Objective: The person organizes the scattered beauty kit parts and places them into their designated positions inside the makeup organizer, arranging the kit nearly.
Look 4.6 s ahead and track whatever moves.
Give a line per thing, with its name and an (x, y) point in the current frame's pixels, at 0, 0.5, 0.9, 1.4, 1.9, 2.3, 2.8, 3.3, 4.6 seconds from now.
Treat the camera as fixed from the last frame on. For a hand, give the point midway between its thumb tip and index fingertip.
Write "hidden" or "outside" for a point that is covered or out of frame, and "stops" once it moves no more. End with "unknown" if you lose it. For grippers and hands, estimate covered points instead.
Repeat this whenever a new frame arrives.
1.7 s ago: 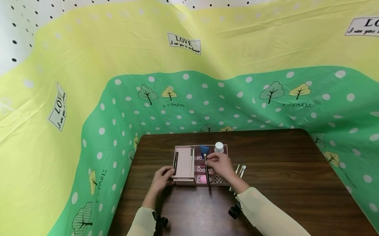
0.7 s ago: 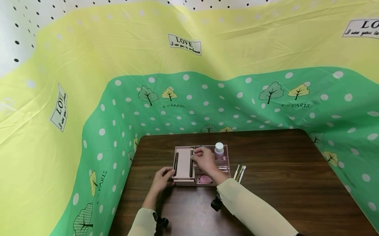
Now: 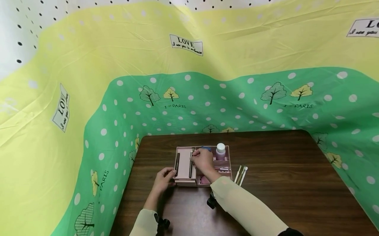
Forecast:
right hand: (197, 158) (198, 158) (199, 159) (203, 160) (212, 164) (222, 167) (234, 169) (244, 174) (250, 179)

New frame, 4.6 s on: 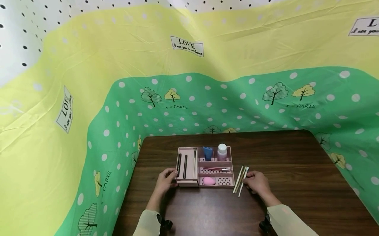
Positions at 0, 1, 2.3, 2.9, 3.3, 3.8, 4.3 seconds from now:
white makeup brush: (243, 181) (244, 181) (246, 179) (244, 174) (239, 173) (229, 171) (221, 171)
right hand: (252, 180) (252, 180) (254, 177) (252, 169) (246, 167) (236, 165) (227, 164)

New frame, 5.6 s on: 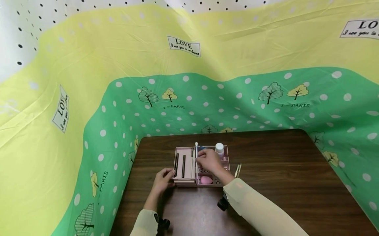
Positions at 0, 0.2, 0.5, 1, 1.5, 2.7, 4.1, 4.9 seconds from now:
white makeup brush: (197, 162) (194, 160) (192, 160) (190, 161) (189, 163) stops
right hand: (203, 158) (200, 158) (197, 158) (195, 160) (195, 160) (193, 164) (214, 167) (233, 169)

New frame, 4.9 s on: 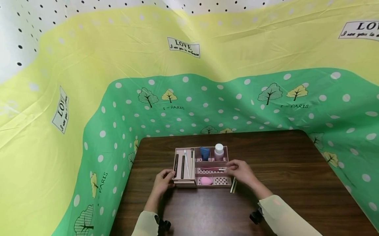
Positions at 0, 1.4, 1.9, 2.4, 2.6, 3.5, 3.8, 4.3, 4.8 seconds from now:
gold makeup brush: (235, 184) (237, 178) (237, 177) (238, 180) (237, 180) (241, 180) (241, 178) (241, 174) (239, 167)
right hand: (233, 169) (244, 179) (245, 180) (245, 181) (246, 182) (248, 179) (248, 176) (248, 173) (247, 166)

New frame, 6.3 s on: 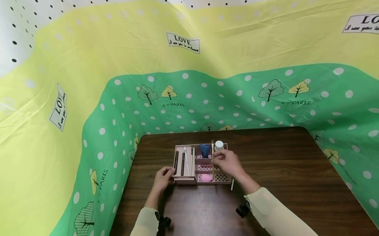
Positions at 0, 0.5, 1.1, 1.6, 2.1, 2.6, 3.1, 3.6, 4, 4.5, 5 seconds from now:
gold makeup brush: (213, 161) (202, 161) (194, 158) (192, 158) (189, 162) stops
right hand: (219, 159) (208, 160) (200, 157) (198, 157) (197, 159) (199, 158) (201, 158) (209, 158) (218, 160) (230, 162) (240, 169)

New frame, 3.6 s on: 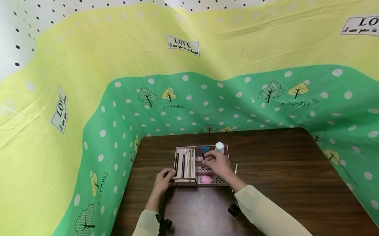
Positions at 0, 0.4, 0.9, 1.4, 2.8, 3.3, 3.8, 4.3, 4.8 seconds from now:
slim cream makeup brush: (235, 171) (235, 171) (235, 171) (235, 171) (232, 178) (233, 180) (235, 176) (233, 174) (225, 171)
right hand: (209, 160) (219, 162) (230, 164) (241, 170) (244, 178) (244, 177) (246, 170) (243, 164) (237, 158)

